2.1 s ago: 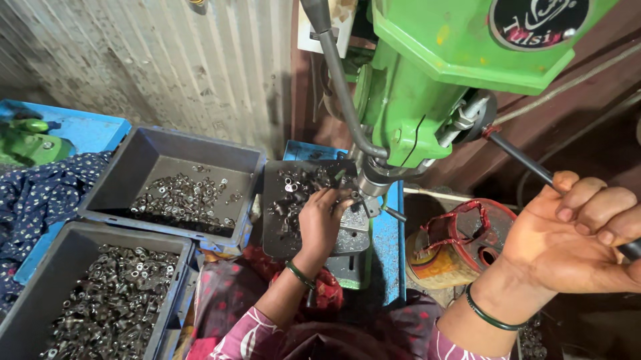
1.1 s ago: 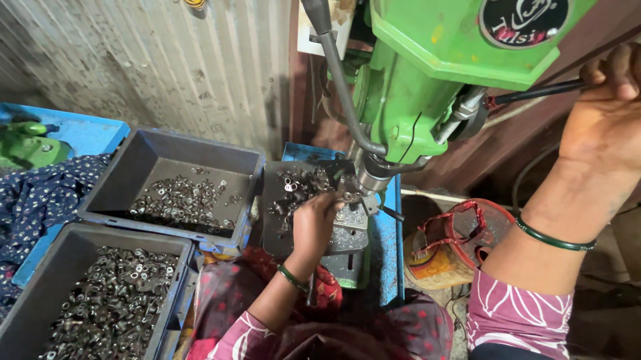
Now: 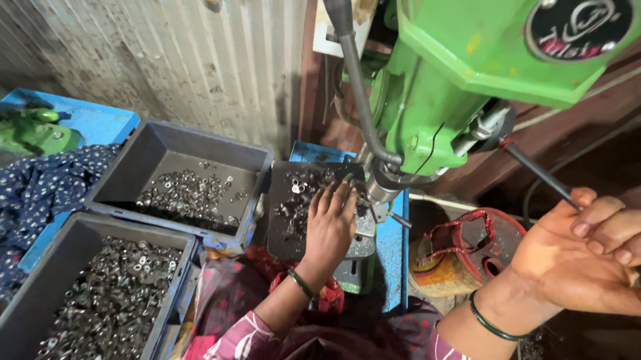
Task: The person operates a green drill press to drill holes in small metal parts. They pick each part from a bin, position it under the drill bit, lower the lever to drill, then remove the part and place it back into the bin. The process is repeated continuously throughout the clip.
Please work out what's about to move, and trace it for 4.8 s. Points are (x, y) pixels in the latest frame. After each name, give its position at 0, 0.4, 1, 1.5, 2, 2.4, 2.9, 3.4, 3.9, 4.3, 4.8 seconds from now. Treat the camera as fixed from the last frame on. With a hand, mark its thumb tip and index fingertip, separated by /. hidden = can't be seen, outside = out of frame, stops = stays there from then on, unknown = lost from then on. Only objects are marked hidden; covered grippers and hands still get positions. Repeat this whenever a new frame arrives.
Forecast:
black drill press feed lever: (564, 190) (567, 187) (586, 113) (595, 114) (597, 114) (594, 131) (560, 195) (560, 196) (602, 148) (563, 204) (615, 85)
small metal part: hidden hidden hidden (318, 187) (347, 202) (352, 204) (356, 201) (356, 201) (356, 201) (356, 201) (351, 194)
left hand: (352, 215)/(352, 188) (343, 213)/(342, 191) (306, 199)/(299, 178) (321, 195)/(318, 186) (346, 204)/(340, 199) (349, 213)/(339, 201) (344, 200)/(330, 175) (307, 193)/(290, 172) (311, 195)/(301, 176) (313, 192)/(304, 172) (348, 192)/(341, 203)
right hand: outside/(603, 260) outside/(614, 251) outside/(639, 141) outside outside outside outside/(602, 261) outside/(598, 262) outside outside/(617, 282) outside

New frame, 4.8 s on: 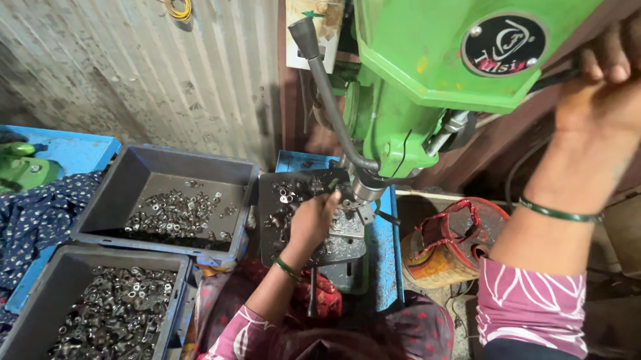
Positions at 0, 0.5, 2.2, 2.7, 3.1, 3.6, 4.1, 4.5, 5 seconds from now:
black drill press feed lever: (561, 77) (558, 76) (530, 181) hidden hidden hidden hidden hidden hidden
small metal part: hidden hidden hidden hidden (274, 218) (328, 209) (342, 209) (348, 208) (348, 210)
left hand: (337, 198)/(332, 210) (341, 212)/(336, 203) (346, 212)/(345, 195) (282, 206)/(285, 207) (278, 222)/(271, 213) (331, 210)/(328, 202) (337, 213)/(334, 207) (334, 219)/(333, 210) (339, 220)/(337, 213)
right hand: outside/(640, 80) outside/(638, 79) (629, 253)/(583, 244) unknown

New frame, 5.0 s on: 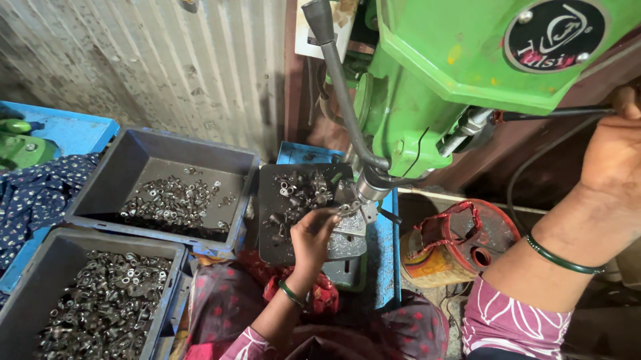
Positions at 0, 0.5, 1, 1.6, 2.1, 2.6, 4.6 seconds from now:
black drill press feed lever: hidden hidden (545, 187) (582, 100) (584, 63) (585, 69) (569, 99)
small metal part: (348, 209) (351, 204) (353, 201) (329, 196) (338, 205) (351, 203) hidden
left hand: (338, 219)/(335, 211) (340, 219)/(344, 199) (341, 221)/(343, 193) (327, 196)/(316, 192) (335, 208)/(331, 200) (350, 213)/(347, 200) (321, 207)/(315, 194)

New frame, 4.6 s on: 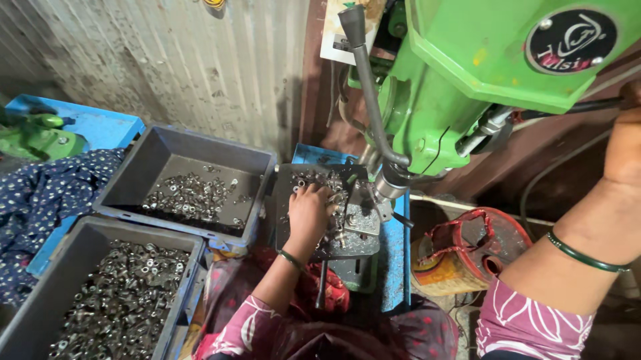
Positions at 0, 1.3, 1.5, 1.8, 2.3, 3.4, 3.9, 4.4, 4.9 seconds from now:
black drill press feed lever: (589, 106) (598, 106) (596, 106) (598, 110) (595, 117) (596, 117) (578, 167) (561, 192) (599, 80)
small metal part: (324, 193) (363, 202) (363, 202) (364, 205) (366, 207) (366, 203) (370, 202) (368, 199) (353, 194)
left hand: (335, 207)/(330, 195) (348, 217)/(360, 204) (347, 218)/(358, 206) (356, 230)/(356, 214) (363, 218)/(358, 204) (361, 213)/(356, 202) (365, 207)/(360, 195) (336, 199)/(330, 193) (349, 192)/(336, 178)
right hand: outside outside outside outside outside outside outside outside/(607, 259) outside

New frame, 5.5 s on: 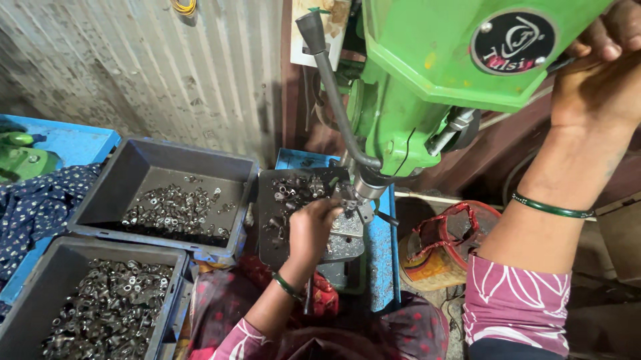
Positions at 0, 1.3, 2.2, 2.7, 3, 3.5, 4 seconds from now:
black drill press feed lever: (561, 64) (529, 186) (546, 99) (544, 99) (546, 98) (545, 116) (525, 184)
small metal part: hidden hidden (283, 186) (304, 199) (340, 201) (349, 204) (347, 200)
left hand: (340, 210)/(336, 202) (346, 208)/(343, 200) (283, 203)/(284, 185) (317, 201)/(308, 191) (343, 207)/(338, 196) (344, 216)/(343, 201) (336, 215)/(342, 194)
right hand: outside/(633, 52) (627, 262)/(578, 244) (636, 82)/(618, 90) (631, 85)/(610, 95) outside/(615, 99) outside/(608, 135) (622, 269)/(572, 248)

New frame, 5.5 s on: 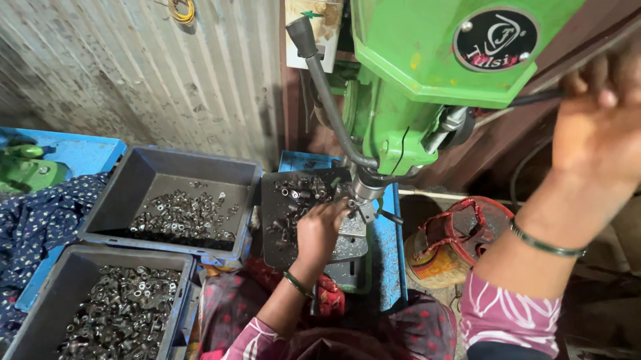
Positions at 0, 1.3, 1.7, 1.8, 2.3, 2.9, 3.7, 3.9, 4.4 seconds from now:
black drill press feed lever: (547, 96) hidden (549, 85) (549, 84) (548, 85) (549, 84) (532, 175) (533, 173) (560, 85)
small metal part: (349, 204) (315, 196) hidden hidden hidden hidden hidden hidden hidden
small metal part: hidden hidden hidden hidden (311, 198) (349, 206) (350, 205) (346, 203) (333, 208)
left hand: (347, 212)/(345, 201) (310, 205)/(313, 194) (299, 215)/(294, 203) (310, 213)/(305, 202) (316, 206)/(309, 197) (356, 214)/(345, 204) (355, 211)/(344, 202) (344, 212)/(334, 201) (337, 207)/(332, 205)

